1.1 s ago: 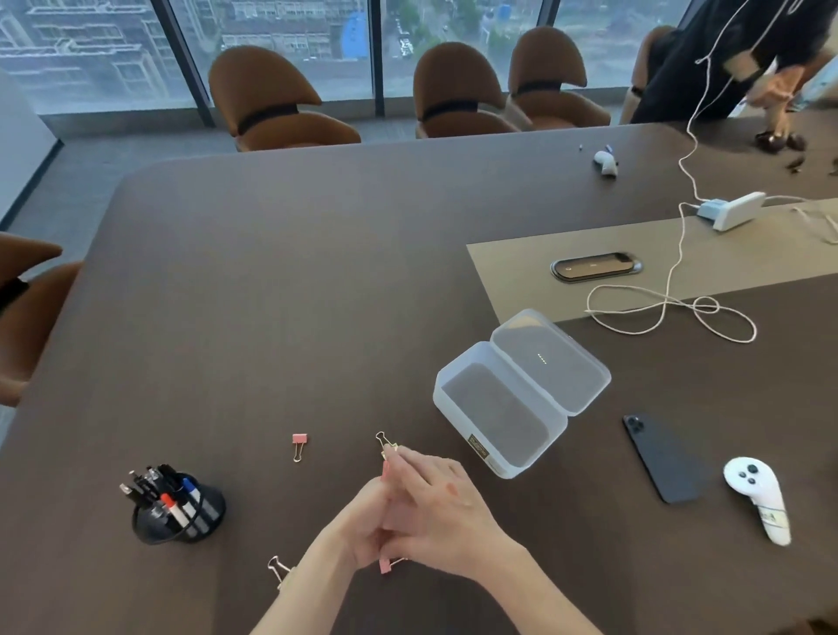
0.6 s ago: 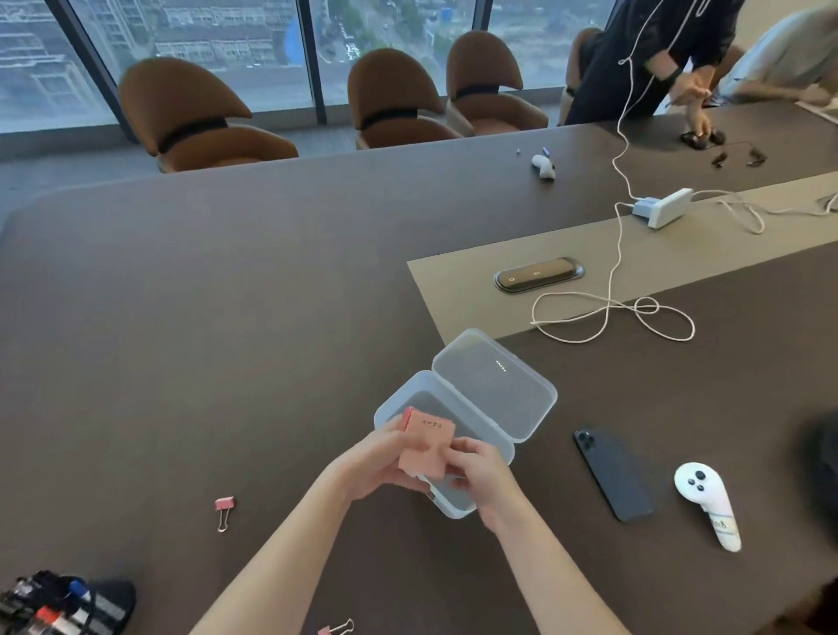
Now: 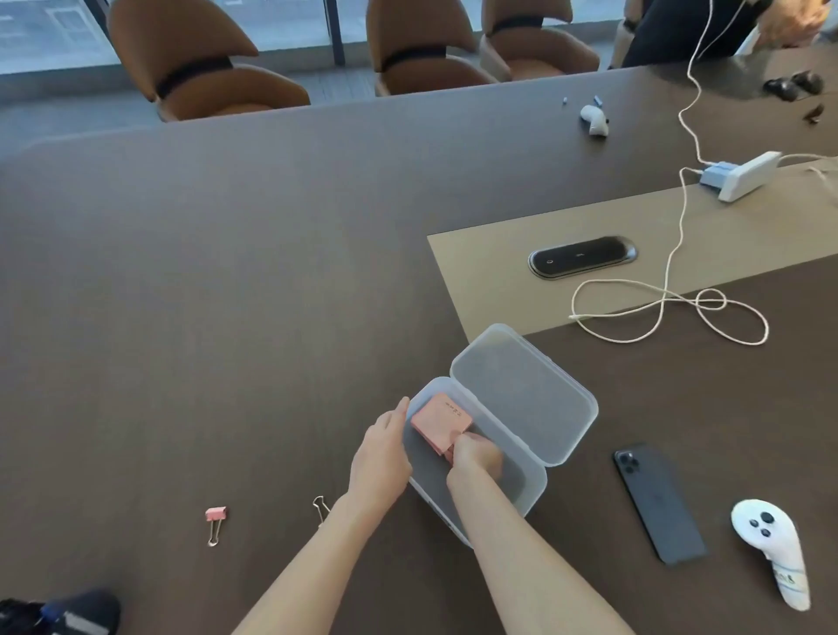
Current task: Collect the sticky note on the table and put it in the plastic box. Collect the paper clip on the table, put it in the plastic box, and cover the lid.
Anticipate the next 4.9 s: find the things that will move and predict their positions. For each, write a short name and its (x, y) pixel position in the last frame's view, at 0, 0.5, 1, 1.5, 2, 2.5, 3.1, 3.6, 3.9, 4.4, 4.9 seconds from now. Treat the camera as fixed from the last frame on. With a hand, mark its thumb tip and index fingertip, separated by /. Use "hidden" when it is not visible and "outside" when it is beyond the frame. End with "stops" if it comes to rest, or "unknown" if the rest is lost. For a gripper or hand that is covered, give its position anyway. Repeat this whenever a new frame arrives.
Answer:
yellow binder clip: (322, 511) (322, 511) (322, 511) (322, 511) (322, 509) outside outside outside outside outside outside
left hand: (389, 445)/(399, 395) (336, 479)/(352, 476) (250, 630)/(272, 621) outside outside outside outside outside outside outside outside/(163, 620)
right hand: (453, 436)/(451, 431) (450, 440)/(449, 437) outside outside (323, 538)/(326, 516) outside outside outside outside (247, 561)/(217, 541) (205, 544)/(203, 536)

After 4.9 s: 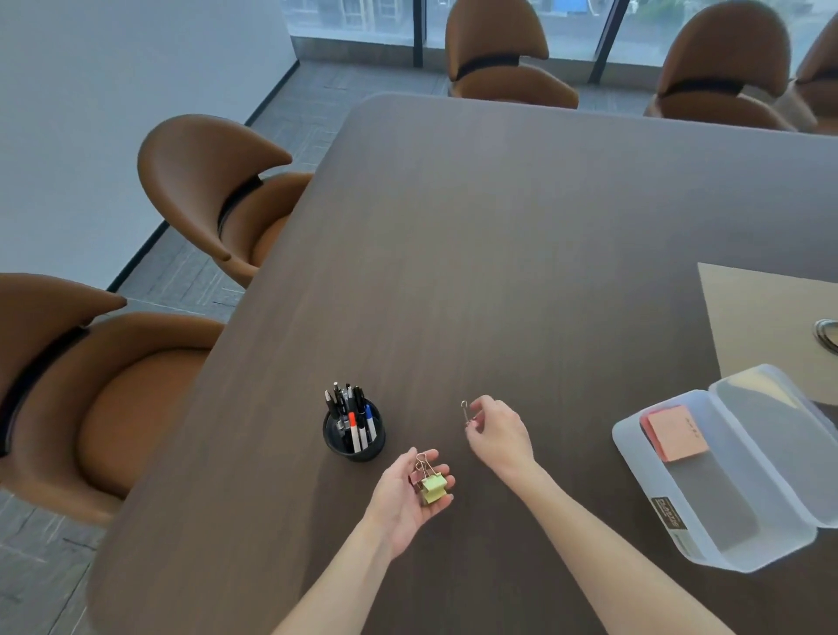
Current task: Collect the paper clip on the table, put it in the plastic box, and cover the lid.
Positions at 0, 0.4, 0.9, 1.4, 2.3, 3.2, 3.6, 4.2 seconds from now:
pink binder clip: (469, 416) (518, 442) hidden hidden hidden hidden hidden hidden
left hand: (418, 452)/(442, 456) (529, 450)/(544, 449) (691, 493)/(715, 486) (720, 477)/(728, 477) (708, 471)/(712, 477) (655, 412)/(658, 407) (653, 399)/(651, 422) (683, 424)/(657, 411)
right hand: (476, 422)/(473, 416) (532, 454)/(527, 455) (698, 505)/(701, 490) (745, 484)/(742, 487) (728, 494)/(717, 473) (837, 522)/(830, 510) outside (780, 528)/(820, 510)

